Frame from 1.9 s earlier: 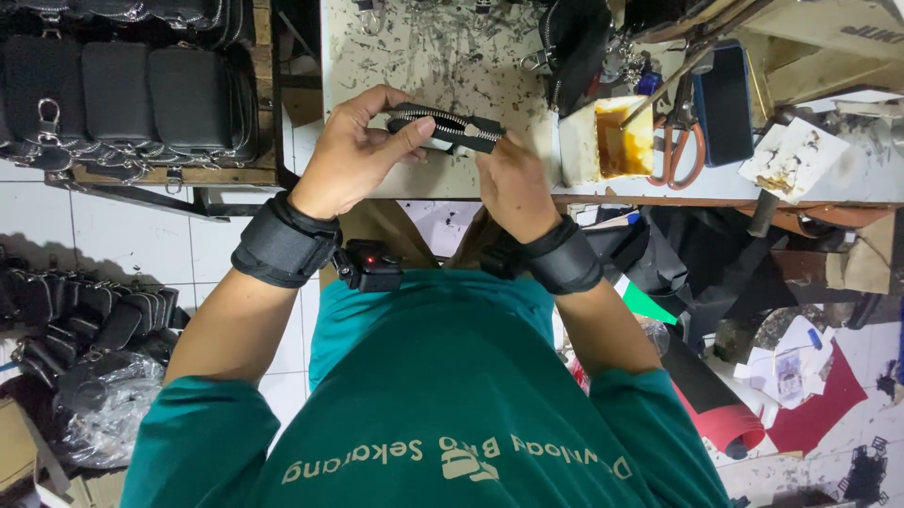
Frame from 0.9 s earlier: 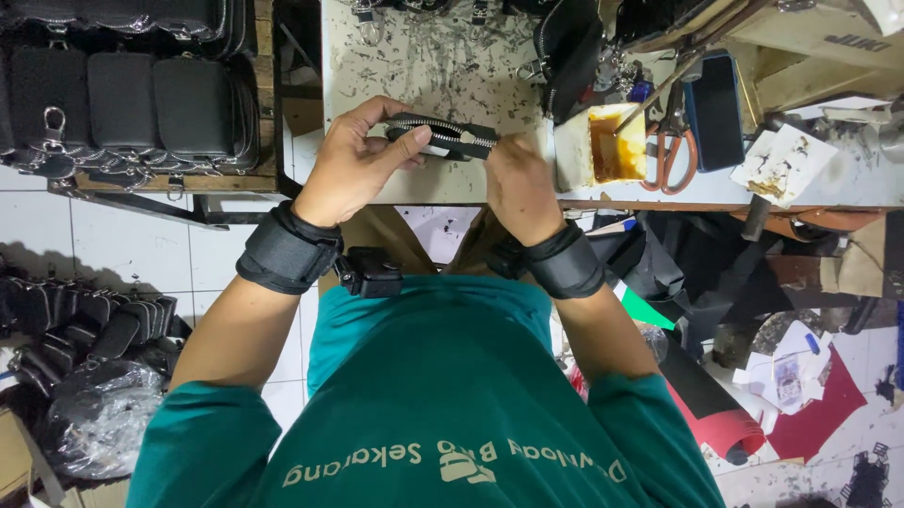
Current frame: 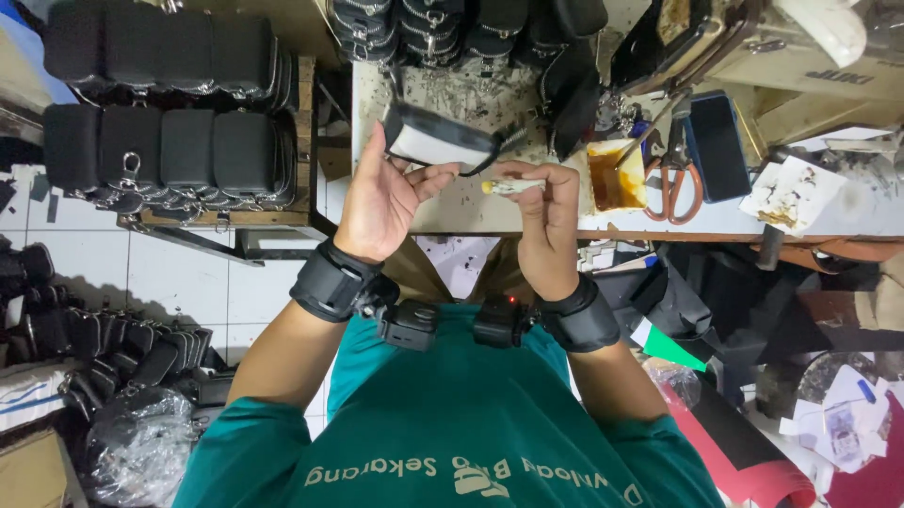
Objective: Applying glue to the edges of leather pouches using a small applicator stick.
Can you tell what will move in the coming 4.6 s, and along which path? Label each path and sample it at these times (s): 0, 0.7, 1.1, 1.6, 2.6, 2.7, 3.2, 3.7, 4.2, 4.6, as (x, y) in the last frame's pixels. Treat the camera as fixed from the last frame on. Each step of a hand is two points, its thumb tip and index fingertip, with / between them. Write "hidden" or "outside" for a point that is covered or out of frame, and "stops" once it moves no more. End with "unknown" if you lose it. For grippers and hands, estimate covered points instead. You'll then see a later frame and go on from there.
black zippered pouch with white panels: (438, 140) (468, 180) (458, 169) (446, 178) (443, 174) (434, 168) (457, 175) (468, 168) (480, 160) (488, 164)
small white glue applicator stick: (513, 185) (527, 193) (505, 191) (489, 194) (590, 178) (645, 171) (620, 182) (636, 187) (637, 159) (532, 130)
left hand: (373, 126)/(427, 132) (445, 199)/(432, 126) (438, 153)/(431, 156) (432, 136)/(434, 105) (385, 151)/(386, 156) (369, 156)/(373, 161) (399, 156)/(407, 156) (407, 158)/(417, 154) (413, 147)/(419, 153) (428, 150)/(436, 159)
right hand: (533, 189)/(526, 179) (554, 187)/(539, 185) (530, 186)/(517, 187) (510, 186)/(496, 185) (615, 170)/(609, 168) (659, 174)/(667, 163) (615, 181)/(618, 172) (642, 176)/(642, 169) (659, 157)/(661, 141) (550, 127)/(548, 113)

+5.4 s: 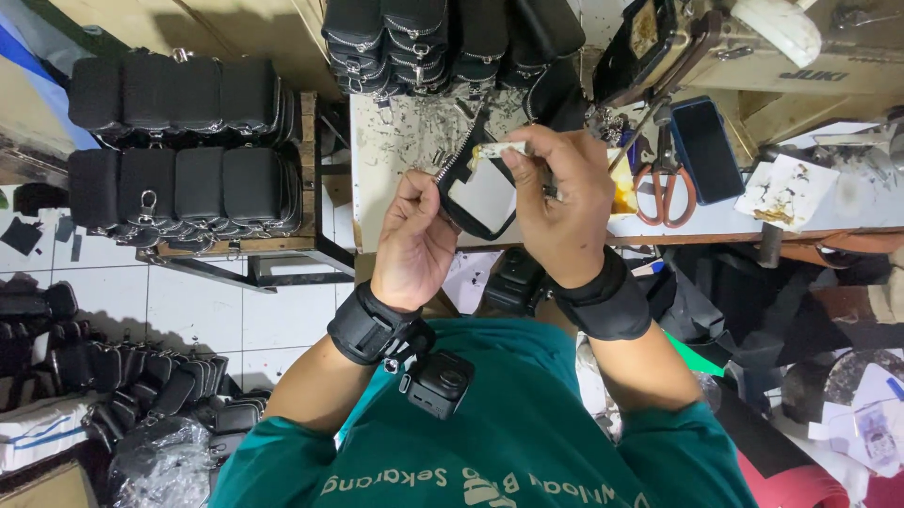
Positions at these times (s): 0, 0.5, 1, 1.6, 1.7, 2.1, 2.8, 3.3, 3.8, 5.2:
black zippered pouch with white panels: (480, 190) (469, 197) (469, 198) (475, 198) (477, 203) (482, 201) (480, 203) (469, 179) (476, 166) (458, 180)
small white glue applicator stick: (501, 150) (484, 171) (467, 188) (469, 188) (480, 180) (496, 174) (495, 167) (530, 209) (515, 199) (621, 192)
left hand: (427, 184)/(435, 194) (428, 188)/(435, 197) (430, 189)/(438, 194) (432, 184)/(440, 192) (432, 187)/(438, 196) (431, 185)/(438, 191) (433, 187)/(439, 196) (406, 166)/(415, 170) (418, 176)/(430, 175) (421, 182)/(419, 180)
right hand: (510, 147)/(513, 131) (487, 170)/(490, 155) (467, 190)/(468, 172) (472, 183)/(472, 171) (483, 185)/(480, 173) (503, 176)/(502, 162) (500, 163)/(501, 150) (555, 210)/(549, 202) (536, 192)/(527, 186) (625, 178)/(621, 173)

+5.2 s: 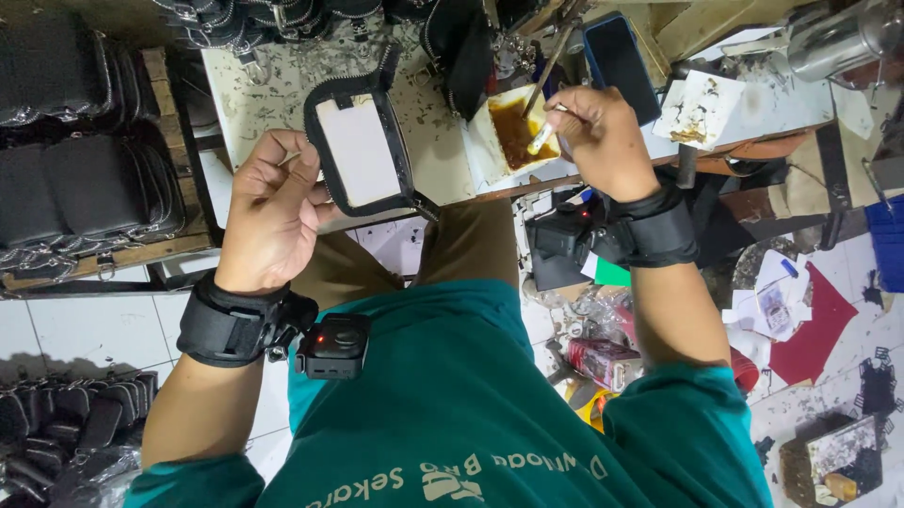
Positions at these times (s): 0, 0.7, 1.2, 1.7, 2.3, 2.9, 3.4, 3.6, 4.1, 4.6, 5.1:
black zippered pouch with white panels: (359, 147) (377, 145) (377, 147) (375, 148) (373, 152) (372, 148) (380, 160) (375, 162) (372, 168) (388, 158) (389, 190)
small white glue applicator stick: (545, 131) (450, 119) (357, 100) (356, 124) (361, 136) (371, 200) (365, 214) (374, 218) (405, 223) (369, 217) (407, 157)
left hand: (314, 156)/(311, 154) (336, 148)/(335, 159) (336, 149)/(340, 153) (333, 150)/(338, 154) (333, 152)/(332, 160) (335, 148)/(333, 150) (342, 152)/(338, 153) (339, 153)/(334, 158) (326, 149)/(329, 157) (347, 150)/(343, 153) (352, 161)/(357, 168)
right hand: (547, 115)/(543, 110) (468, 107)/(462, 93) (372, 91)/(359, 80) (370, 116)/(359, 108) (371, 138)/(363, 119) (391, 192)/(371, 190) (398, 212)/(376, 209) (405, 215)/(384, 218) (430, 230)/(416, 232) (390, 232)/(374, 224) (437, 162)/(413, 160)

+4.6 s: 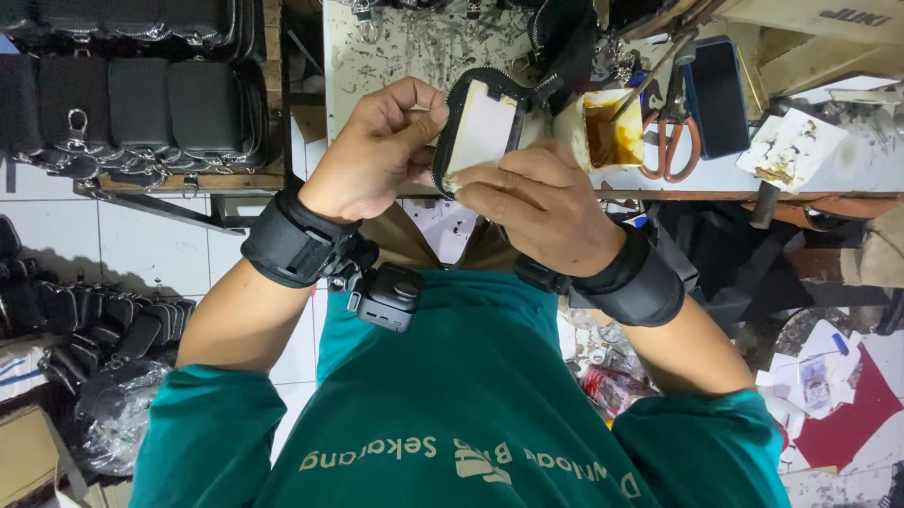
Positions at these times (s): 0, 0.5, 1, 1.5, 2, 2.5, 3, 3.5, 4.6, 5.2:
black zippered pouch with white panels: (483, 130) (477, 161) (476, 174) (461, 158) (441, 140) (492, 110) (491, 94) (438, 81) (496, 106) (501, 119)
small white glue applicator stick: (456, 182) (507, 130) (500, 143) (516, 172) (552, 152) (561, 129) (561, 140) (624, 131) (612, 111) (511, 90)
left hand: (446, 115)/(443, 116) (450, 125)/(452, 133) (454, 142)/(452, 151) (425, 127)/(430, 128) (377, 98)/(393, 95) (379, 115)/(402, 94) (429, 122)/(429, 122) (382, 109)/(380, 103) (441, 109)/(444, 108) (454, 117)/(459, 122)
right hand: (472, 201)/(459, 189) (536, 141)/(512, 134) (524, 148)/(506, 144) (530, 169)/(516, 163) (571, 146)/(565, 137) (587, 126)/(577, 118) (592, 133)/(578, 128) (623, 128)/(624, 123) (626, 101)/(618, 89) (530, 84)/(528, 68)

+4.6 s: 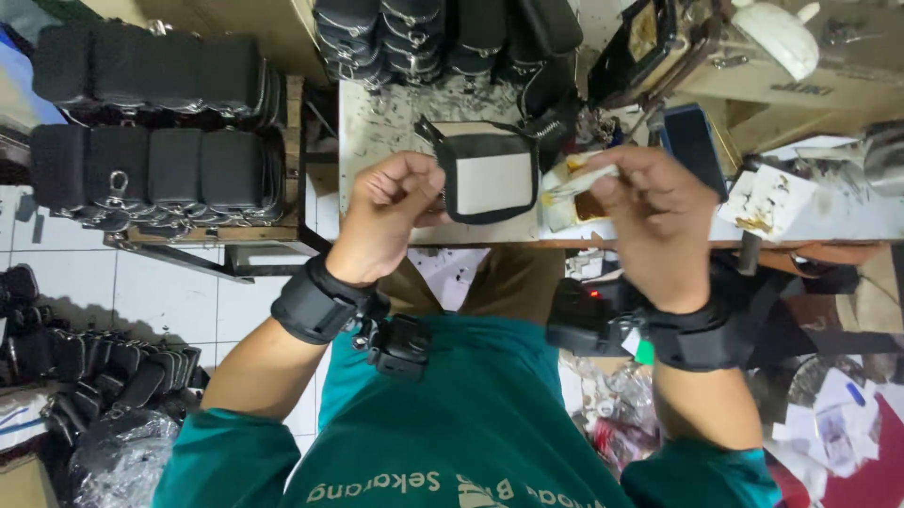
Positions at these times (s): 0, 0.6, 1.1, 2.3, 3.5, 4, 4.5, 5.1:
black zippered pouch with white panels: (487, 175) (492, 186) (482, 190) (484, 215) (476, 167) (452, 133) (450, 148) (462, 156)
small white glue applicator stick: (582, 181) (495, 166) (482, 188) (485, 219) (532, 207) (522, 202) (600, 185) (613, 196)
left hand: (440, 177)/(443, 177) (451, 184)/(456, 188) (446, 180)/(451, 184) (456, 187)/(463, 192) (416, 143)/(429, 145) (420, 157)/(422, 158) (419, 164)/(415, 163) (427, 165)/(428, 164)
right hand: (593, 173)/(585, 163) (511, 161)/(508, 149) (495, 183)/(489, 174) (510, 223)/(490, 213) (556, 199)/(545, 192) (544, 198)/(539, 189) (603, 182)/(601, 177) (612, 183)/(608, 185)

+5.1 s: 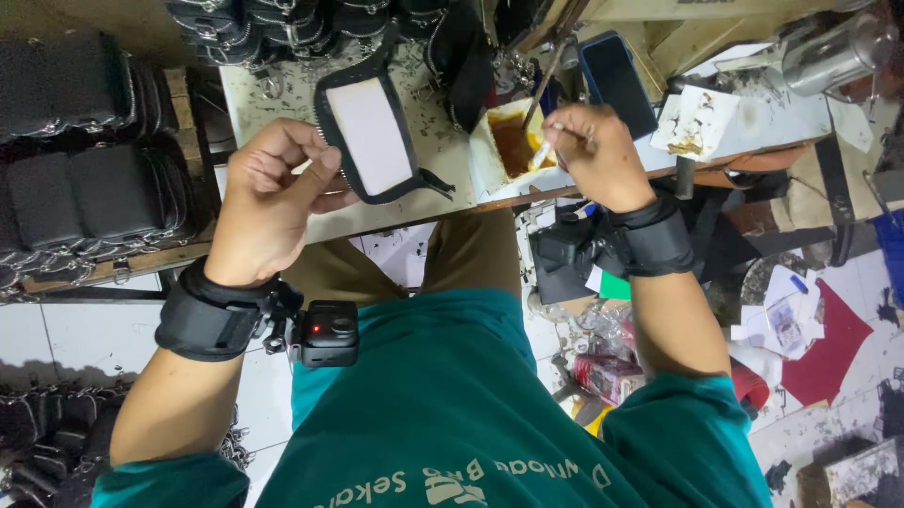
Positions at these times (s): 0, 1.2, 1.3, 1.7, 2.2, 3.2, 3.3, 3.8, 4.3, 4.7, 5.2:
black zippered pouch with white panels: (367, 133) (401, 157) (401, 159) (397, 155) (392, 165) (382, 174) (379, 172) (397, 184) (389, 189) (389, 200) (212, 267)
small white glue applicator stick: (545, 147) (389, 127) (388, 131) (385, 163) (396, 203) (420, 227) (422, 225) (405, 196) (405, 233) (388, 221) (427, 201)
left hand: (330, 150)/(331, 149) (362, 167)/(364, 162) (362, 166)/(364, 161) (358, 164)/(362, 159) (354, 170)/(354, 167) (345, 173)/(342, 175) (339, 171)/(337, 173) (359, 185)/(359, 182) (346, 188)/(355, 184) (351, 198)/(358, 194) (165, 285)/(169, 277)
right hand: (542, 133)/(538, 135) (406, 117)/(399, 107) (400, 123)/(393, 111) (399, 155)/(391, 149) (409, 198)/(396, 188) (456, 235)/(431, 229) (456, 238)/(436, 229) (428, 216)/(425, 204) (429, 225)/(415, 243) (413, 218)/(402, 223) (441, 199)/(449, 190)

